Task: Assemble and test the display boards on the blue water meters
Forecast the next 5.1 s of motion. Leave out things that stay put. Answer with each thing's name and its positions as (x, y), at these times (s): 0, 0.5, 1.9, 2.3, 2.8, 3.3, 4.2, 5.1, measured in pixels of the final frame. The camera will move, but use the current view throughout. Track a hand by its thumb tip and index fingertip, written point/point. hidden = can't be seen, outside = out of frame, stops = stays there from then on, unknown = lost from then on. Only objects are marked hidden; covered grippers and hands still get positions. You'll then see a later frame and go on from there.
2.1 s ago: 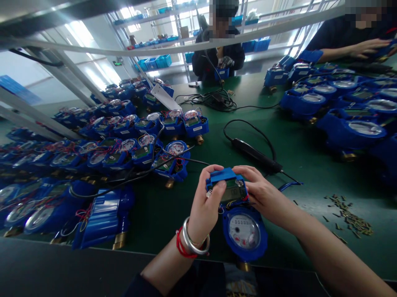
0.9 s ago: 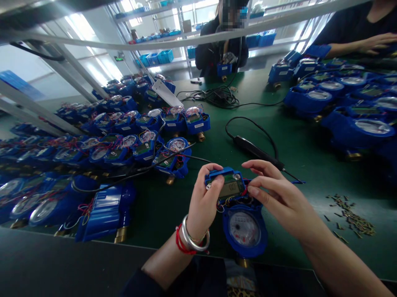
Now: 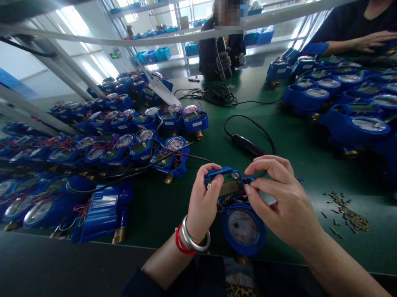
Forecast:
left hand: (219, 175)/(221, 172) (217, 171)/(218, 169) (220, 174)/(221, 171) (217, 172)/(218, 168) (214, 172)/(216, 168) (217, 173)/(218, 167) (224, 169)/(230, 170) (222, 168)/(221, 166)
right hand: (250, 186)/(253, 200) (249, 190)/(246, 189) (251, 189)/(248, 193) (245, 189)/(243, 191) (244, 188)/(238, 187) (244, 188)/(237, 193) (243, 189)/(240, 193) (246, 187)/(246, 190)

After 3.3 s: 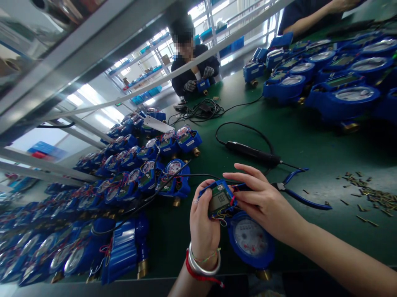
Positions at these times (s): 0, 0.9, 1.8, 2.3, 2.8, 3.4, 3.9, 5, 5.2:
right hand: (235, 198)/(231, 204) (237, 198)/(235, 202) (236, 196)/(239, 199) (237, 197)/(235, 200) (232, 206)/(225, 185) (228, 203)/(218, 187) (231, 199)/(230, 189) (231, 207)/(231, 194) (230, 209)/(237, 203)

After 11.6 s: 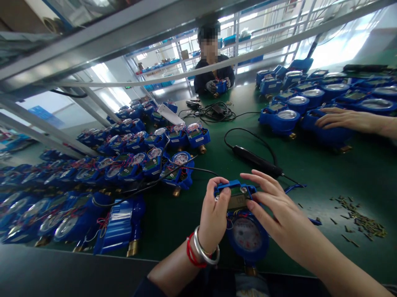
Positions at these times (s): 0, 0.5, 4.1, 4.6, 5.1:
blue water meter with white label: (197, 136) (197, 136) hidden outside outside
left hand: (226, 188)/(227, 185) (222, 183)/(225, 182) (232, 183)/(233, 182) (226, 179)/(229, 180) (230, 185)/(231, 183)
right hand: (246, 201)/(242, 207) (233, 145)/(231, 152) unknown

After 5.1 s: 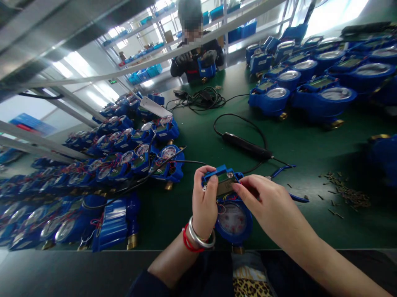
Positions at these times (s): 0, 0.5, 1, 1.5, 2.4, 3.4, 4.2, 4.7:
LCD display board in blue holder: (221, 181) (224, 179) (223, 181) (224, 181) (226, 183) (228, 180) (230, 175) (231, 176)
left hand: (212, 175)/(214, 173) (223, 178)/(217, 161) (232, 194)/(206, 156) (234, 197)/(224, 174) (236, 208)/(220, 163) (229, 202)/(212, 165) (215, 191)/(216, 162) (222, 196)/(212, 162)
right hand: (233, 185)/(236, 192) (234, 179)/(238, 192) (233, 178)/(239, 193) (234, 180)/(240, 197) (231, 183)/(239, 197) (236, 181)/(241, 194) (237, 178)/(243, 191) (240, 178)/(244, 189)

